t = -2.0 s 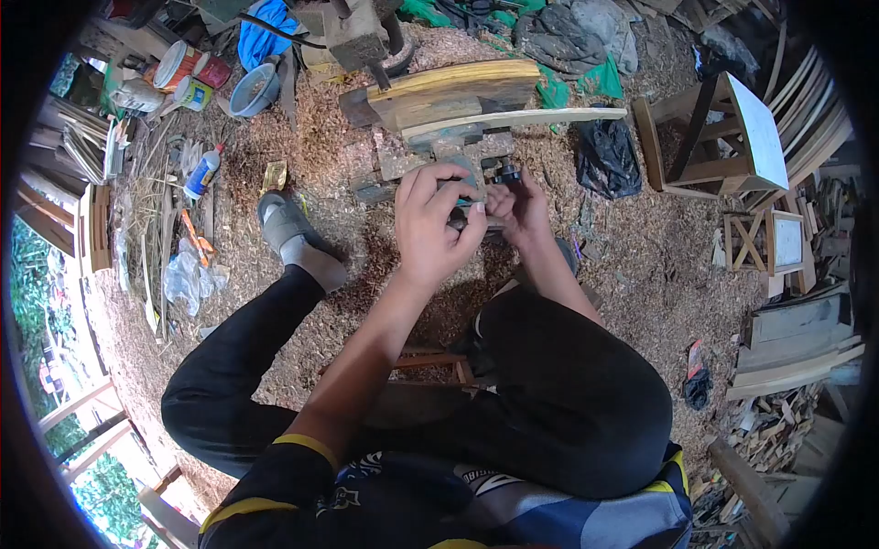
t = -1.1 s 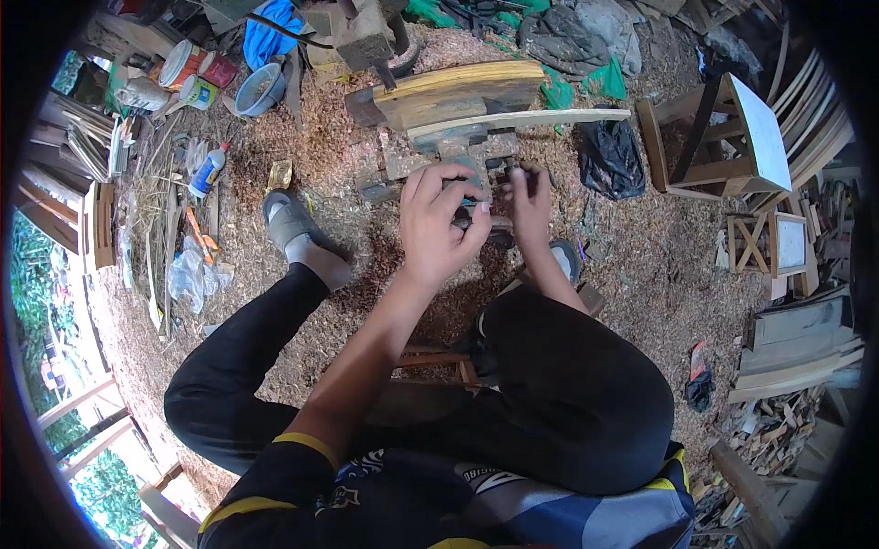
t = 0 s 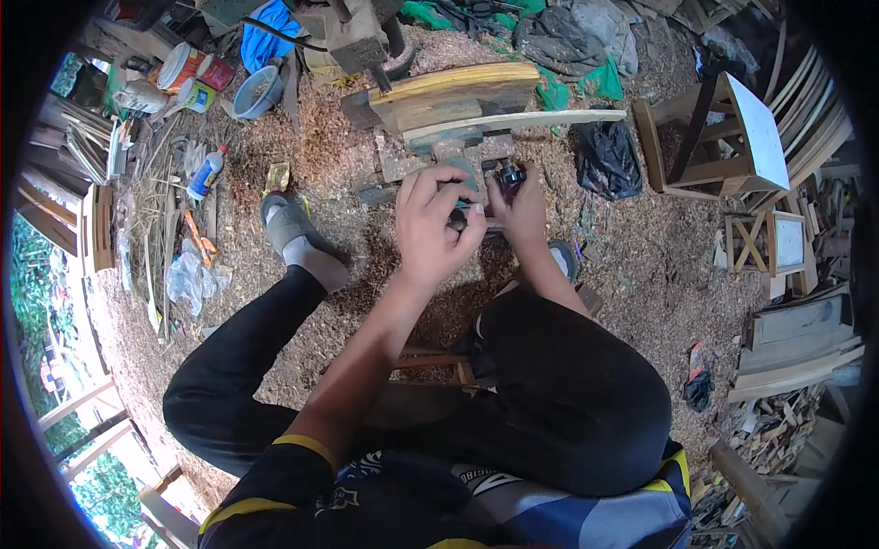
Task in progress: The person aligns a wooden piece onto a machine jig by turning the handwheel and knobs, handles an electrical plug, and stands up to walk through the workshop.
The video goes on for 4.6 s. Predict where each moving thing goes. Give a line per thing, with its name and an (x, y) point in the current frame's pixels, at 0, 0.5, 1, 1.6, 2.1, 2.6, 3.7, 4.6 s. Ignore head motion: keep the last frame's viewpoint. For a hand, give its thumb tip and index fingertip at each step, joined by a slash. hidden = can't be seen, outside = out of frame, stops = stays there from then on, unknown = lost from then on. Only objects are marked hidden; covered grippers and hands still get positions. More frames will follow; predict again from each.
right hand: (491, 183)/(515, 168) (512, 168)/(501, 175) (495, 185)/(521, 166) (516, 171)/(500, 179) (510, 169)/(507, 174) (518, 167)/(508, 172) (524, 166)/(499, 175) (498, 179)/(520, 164)

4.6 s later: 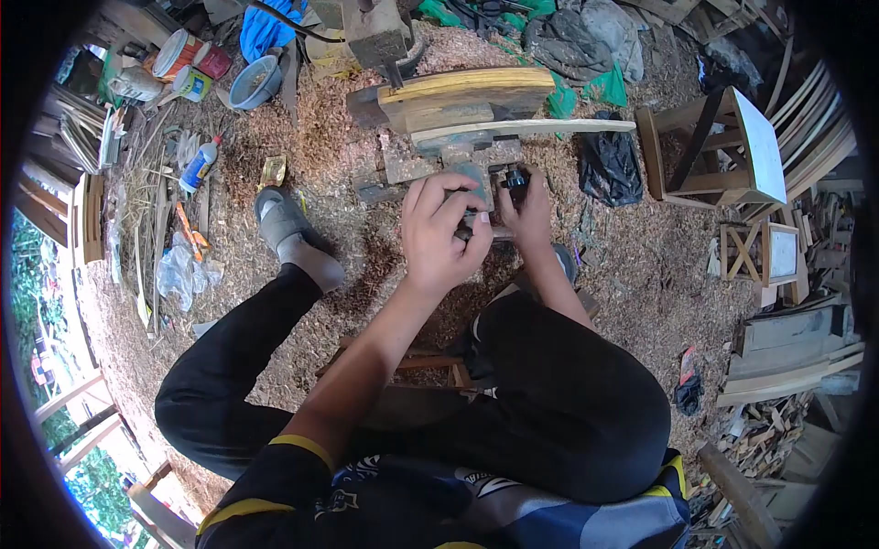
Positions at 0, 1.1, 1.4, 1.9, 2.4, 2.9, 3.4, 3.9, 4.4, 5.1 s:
right hand: (501, 181)/(523, 167) (509, 173)/(513, 174) (519, 172)/(505, 173) (529, 170)/(501, 177) (530, 170)/(497, 181) (540, 207)/(520, 205) (518, 235)/(494, 230) (506, 237)/(489, 244) (504, 234)/(495, 232) (493, 231)/(501, 236)

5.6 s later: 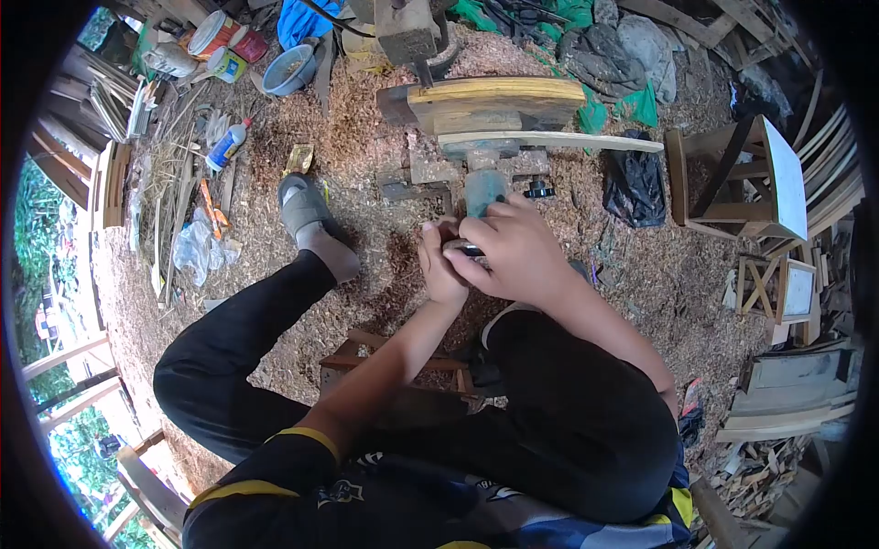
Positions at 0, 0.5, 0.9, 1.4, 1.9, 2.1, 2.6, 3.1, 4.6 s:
metal handwheel: (478, 250) (485, 244) (479, 250) (483, 247) (479, 245) (495, 244) stops
left hand: (423, 222)/(459, 236) (431, 210)/(457, 242) (426, 214)/(458, 223) (437, 204)/(463, 236) (424, 202)/(456, 211) (452, 194)/(474, 226) (420, 219)/(413, 146) (401, 303)/(387, 149) (452, 153)/(451, 133)
right hand: (455, 255)/(468, 240) (467, 253)/(490, 242) (453, 255)/(480, 239) (476, 251)/(507, 240) (469, 250)/(499, 239) (516, 250)/(513, 236) (525, 249)/(517, 237) (501, 274)/(517, 232) (570, 153)/(556, 132)

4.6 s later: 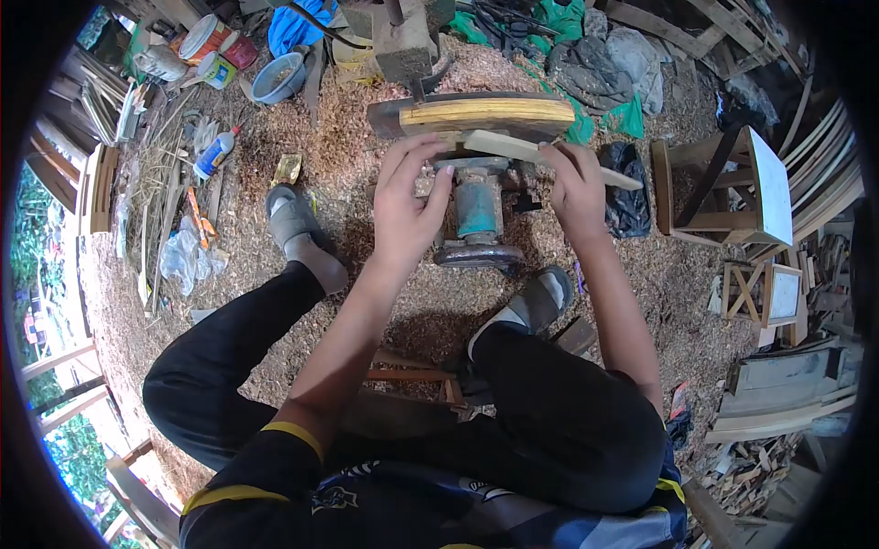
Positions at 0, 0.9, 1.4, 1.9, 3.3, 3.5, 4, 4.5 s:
thin pale wooden strip: (552, 156) (545, 151) (538, 153) (539, 153) (501, 147) stops
left hand: (443, 170)/(443, 150) (433, 165)/(437, 149) (426, 166)/(428, 153) (427, 174)/(433, 154) (420, 155)/(401, 118) (420, 154)/(399, 115) (419, 153)/(402, 117) (419, 202)/(427, 181)
right hand: (559, 169)/(545, 148) (521, 170)/(506, 149) (515, 170)/(501, 154) (527, 169)/(507, 153) (494, 124)/(468, 106) (496, 123)/(471, 106) (493, 122)/(470, 105) (646, 18)/outside

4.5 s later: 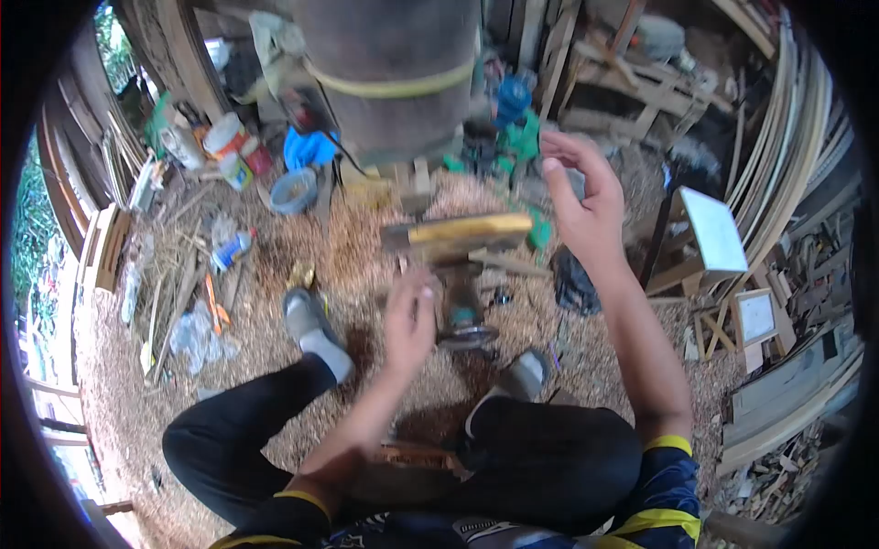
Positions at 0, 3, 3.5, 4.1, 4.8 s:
left hand: (424, 293)/(428, 280) (405, 241)/(400, 229) unknown
right hand: (544, 162)/(539, 137) outside unknown

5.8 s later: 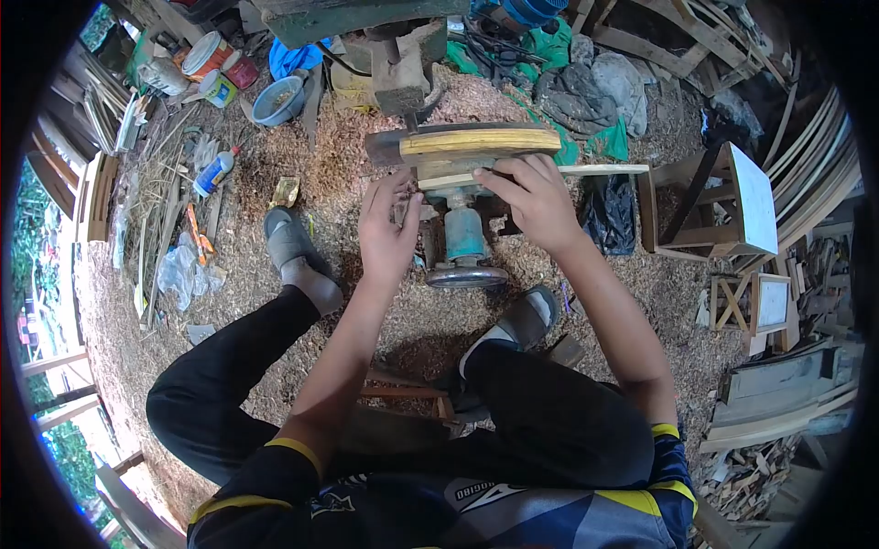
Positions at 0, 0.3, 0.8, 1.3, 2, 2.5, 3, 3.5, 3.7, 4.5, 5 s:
left hand: (413, 198)/(408, 173) (423, 194)/(422, 184) (419, 193)/(418, 190) (417, 195)/(418, 193) (458, 246)/(449, 239) (424, 262)/(423, 241) (413, 254)/(413, 236) (406, 253)/(408, 233) (443, 238)/(439, 217) (396, 251)/(395, 230) (408, 256)/(408, 230)

